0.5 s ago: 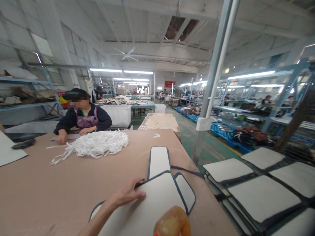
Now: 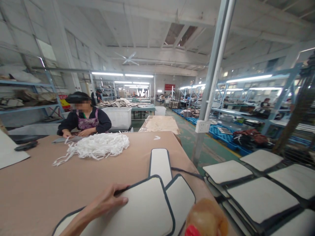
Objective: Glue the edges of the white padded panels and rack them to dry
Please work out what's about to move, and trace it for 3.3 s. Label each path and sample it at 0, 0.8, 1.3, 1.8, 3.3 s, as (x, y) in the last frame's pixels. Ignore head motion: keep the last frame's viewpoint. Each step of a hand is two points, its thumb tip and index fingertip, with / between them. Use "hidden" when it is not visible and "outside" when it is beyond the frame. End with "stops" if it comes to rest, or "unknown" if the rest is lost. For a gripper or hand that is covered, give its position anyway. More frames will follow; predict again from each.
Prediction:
amber glue bottle with red nozzle: hidden (210, 187) (211, 194) (214, 202) (217, 205)
white padded panel with dark trim: (130, 213) outside outside outside outside
left hand: (127, 198)/(130, 187) (113, 225)/(125, 205) (112, 230)/(130, 213) (112, 220)/(125, 203) (110, 210)/(124, 197)

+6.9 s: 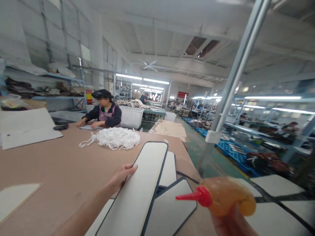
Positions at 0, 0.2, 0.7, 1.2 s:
amber glue bottle with red nozzle: (223, 196) (243, 181) (236, 178) (217, 188)
white padded panel with dark trim: (136, 191) (145, 188) (146, 192) (144, 191)
left hand: (142, 166)/(143, 169) (138, 178)/(144, 176) (134, 185)/(138, 179) (140, 179)/(141, 175)
right hand: (239, 199)/(232, 186) (251, 185)/(249, 170) (240, 186)/(239, 167) (221, 197)/(222, 178)

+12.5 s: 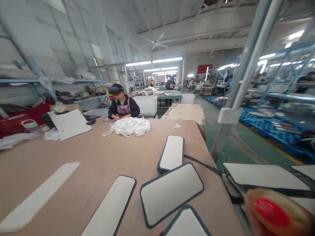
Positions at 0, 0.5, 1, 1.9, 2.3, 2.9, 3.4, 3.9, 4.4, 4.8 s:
amber glue bottle with red nozzle: hidden (252, 235) outside (197, 199) (197, 196) (207, 207) (214, 204) (208, 204) (207, 209) (211, 217)
white padded panel with dark trim: hidden hidden (117, 218) (108, 205) (111, 200) (110, 201) (113, 195) (110, 198) (108, 200) (108, 200)

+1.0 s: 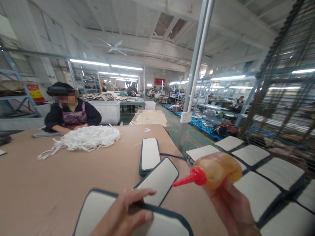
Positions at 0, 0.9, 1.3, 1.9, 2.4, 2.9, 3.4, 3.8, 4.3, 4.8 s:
amber glue bottle with red nozzle: (216, 170) (192, 163) (190, 164) (196, 167) (197, 167) (194, 168) (195, 171) (197, 175) (199, 176) (199, 171)
white padded panel with dark trim: (130, 220) (120, 211) (123, 204) (120, 207) (116, 205) (112, 211) (109, 215) (109, 215) (111, 212) (117, 197)
left hand: (151, 210)/(153, 199) (152, 202)/(151, 202) (152, 198)/(150, 200) (144, 189)/(139, 193) (136, 177)/(129, 183) (133, 175)/(126, 182) (133, 172)/(125, 181) (133, 171)/(125, 180) (130, 169)/(124, 179) (124, 166)/(123, 173)
right hand: (226, 172)/(218, 159) (199, 167)/(190, 151) (196, 161)/(186, 145) (202, 168)/(193, 148) (199, 174)/(199, 151) (198, 175)/(197, 152) (198, 176)/(197, 154) (198, 180)/(196, 157) (200, 181)/(196, 160) (201, 177)/(205, 154)

